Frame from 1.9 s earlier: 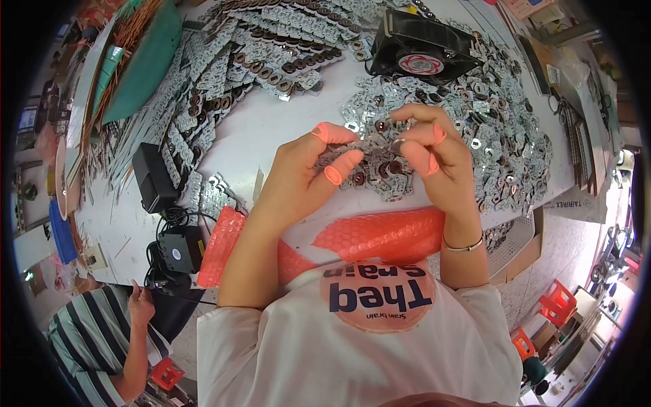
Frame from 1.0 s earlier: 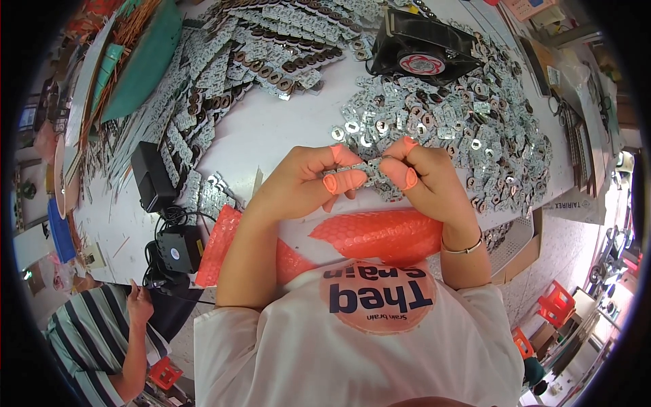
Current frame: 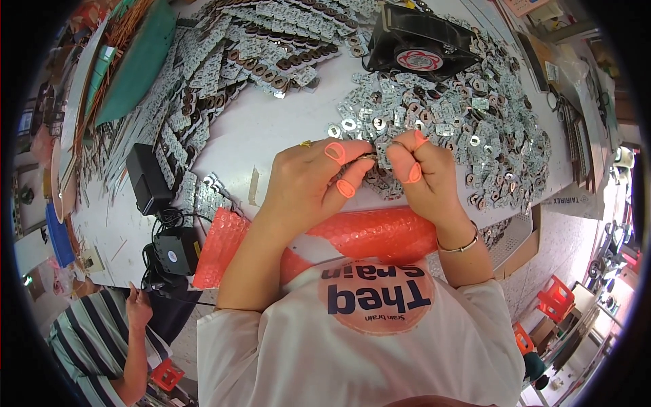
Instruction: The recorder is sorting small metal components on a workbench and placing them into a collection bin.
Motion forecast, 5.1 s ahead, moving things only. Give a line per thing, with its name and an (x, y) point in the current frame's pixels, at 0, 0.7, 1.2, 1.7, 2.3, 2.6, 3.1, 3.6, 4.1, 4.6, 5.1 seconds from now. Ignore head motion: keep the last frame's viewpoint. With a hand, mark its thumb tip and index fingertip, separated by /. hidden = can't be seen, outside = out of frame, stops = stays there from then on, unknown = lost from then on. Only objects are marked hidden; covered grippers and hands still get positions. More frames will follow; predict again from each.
strip of linked metal plates: (368, 157) (374, 154) (358, 149) (358, 159) (357, 174) (360, 159) (362, 151) (380, 204) hidden hidden hidden
left hand: (360, 162)/(360, 150) (370, 160)/(366, 148) (360, 153)/(361, 130) (361, 167)/(361, 153) (363, 187)/(361, 168) (369, 167)/(363, 150) (366, 158)/(363, 142) (396, 215)/(395, 195) (397, 212)/(413, 207) (406, 206)/(419, 200) (403, 206)/(409, 201)
right hand: (392, 151)/(393, 157) (396, 144)/(395, 154) (407, 134)/(406, 138) (398, 156)/(393, 149) (391, 173)/(388, 176) (400, 145)/(396, 153) (393, 143)/(394, 151) (385, 137)/(397, 142) outside outside outside

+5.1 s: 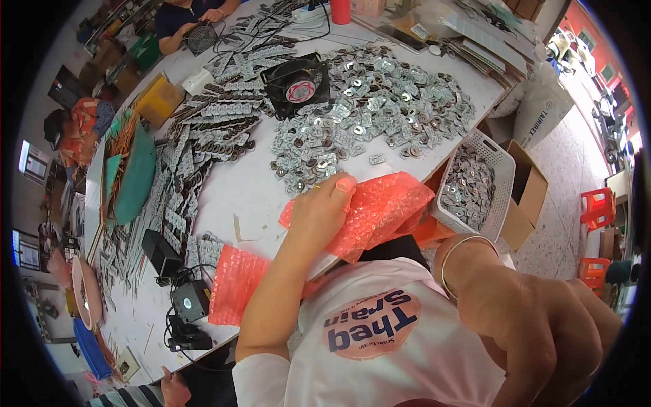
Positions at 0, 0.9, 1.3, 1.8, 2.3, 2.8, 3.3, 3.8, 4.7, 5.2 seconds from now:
strip of linked metal plates: hidden (322, 181) (296, 168) (295, 172) (296, 167) (302, 166) (288, 166) (301, 173) (299, 159) (302, 157)
left hand: (351, 193)/(350, 184) (326, 184)/(320, 174) (299, 167)/(294, 159) (299, 172)/(294, 164) (301, 171)/(294, 160) (303, 169)/(296, 157) (298, 165)/(291, 153) (304, 171)/(296, 163) (298, 171)/(287, 159) (298, 169)/(290, 157)
right hand: (523, 294)/(498, 296) (320, 140)/(329, 149) (315, 154)/(323, 158) (313, 160)/(317, 163) (309, 151)/(317, 160) (310, 149)/(319, 159) (321, 136)/(319, 138) (318, 155)/(324, 165) (312, 144)/(319, 155) (315, 147)/(315, 152)

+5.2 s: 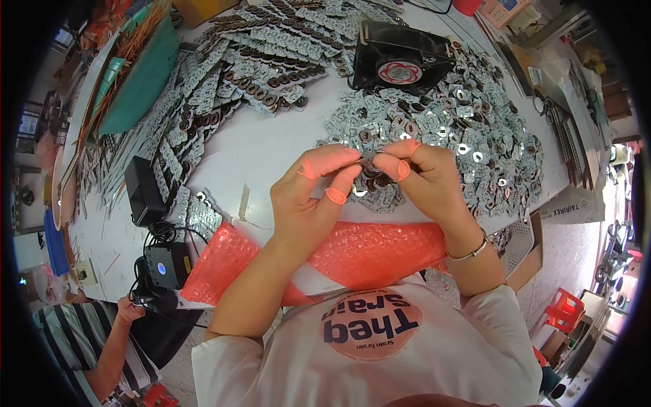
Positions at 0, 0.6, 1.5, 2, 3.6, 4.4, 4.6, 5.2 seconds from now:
strip of linked metal plates: (365, 160) (362, 170) (371, 167) (391, 138) hidden hidden hidden hidden
silver metal plate strip: hidden hidden hidden hidden hidden (208, 170) (223, 179) (223, 179)
left hand: (353, 174)/(352, 157) (353, 177)/(347, 159) (353, 175)/(350, 158) (345, 166)/(344, 143) (339, 153)/(323, 116) (243, 186)/(216, 164) (256, 181)/(234, 159) (286, 144)/(275, 116)
right hand: (386, 155)/(381, 157) (377, 174)/(377, 174) (382, 165)/(382, 174) (400, 144)/(397, 136) (411, 168)/(402, 166) (370, 198)/(367, 191) (366, 199)/(361, 194) (381, 170)/(376, 167)

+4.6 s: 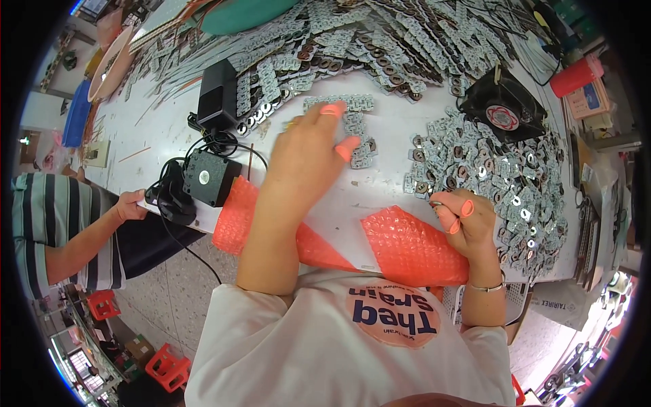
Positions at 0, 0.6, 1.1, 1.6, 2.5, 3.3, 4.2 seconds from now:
strip of linked metal plates: hidden (399, 101) (442, 167) (437, 172) (442, 183) (442, 197) (459, 177)
left hand: (349, 140)/(338, 111) (395, 123)/(401, 96) (444, 187)/(455, 156) (437, 189)/(449, 160) (434, 190)/(434, 174) (445, 203)/(449, 192) (449, 182)/(455, 171)
right hand: (440, 203)/(438, 196) (462, 185)/(457, 181) (480, 172)/(473, 179) (473, 180)/(468, 188) (455, 190)/(460, 196) (477, 187)/(471, 201) (473, 175)/(469, 184)

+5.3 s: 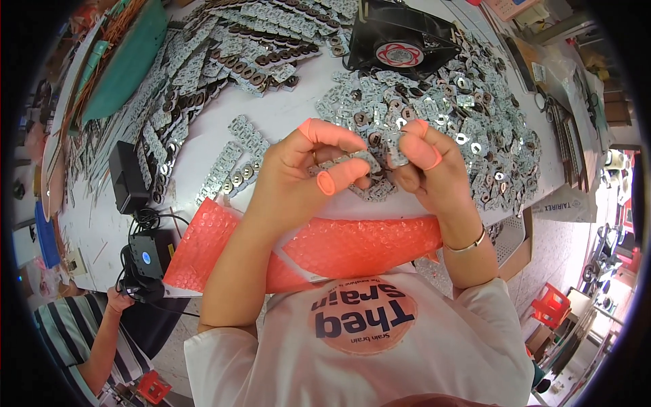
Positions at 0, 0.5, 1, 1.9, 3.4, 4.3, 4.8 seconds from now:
strip of linked metal plates: (351, 162) (363, 152) (371, 153) (347, 152) (365, 151) (348, 143) (351, 140)
left hand: (366, 174)/(360, 153) (361, 159)/(359, 143) (366, 158)/(364, 142) (356, 152)/(356, 136) (366, 158)/(365, 143) (356, 149)/(360, 128) (354, 144)/(351, 126)
right hand: (405, 138)/(404, 159) (396, 134)/(398, 152) (395, 142)/(398, 155) (398, 143)/(396, 148) (393, 148)/(395, 159) (399, 140)/(403, 147) (397, 141)/(388, 128)

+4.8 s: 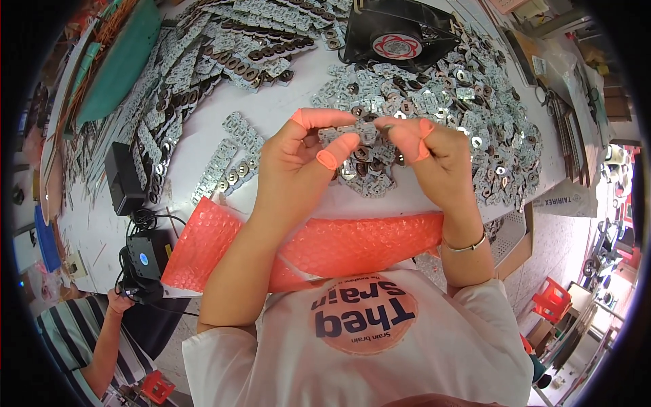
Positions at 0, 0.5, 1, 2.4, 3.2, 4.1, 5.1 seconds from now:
strip of linked metal plates: (348, 135) (355, 153) (364, 146) (374, 160) (375, 142) (364, 139) (380, 141)
left hand: (351, 140)/(348, 121) (359, 155)/(354, 137) (359, 157)/(358, 136) (365, 167)/(360, 146) (356, 156)/(355, 134) (358, 151)/(358, 128) (374, 161)/(364, 135)
right hand: (395, 136)/(386, 123) (384, 152)/(382, 154) (390, 141)/(391, 151) (394, 157)/(396, 169) (398, 137)/(399, 151) (394, 145)/(391, 139) (392, 133)/(393, 144)

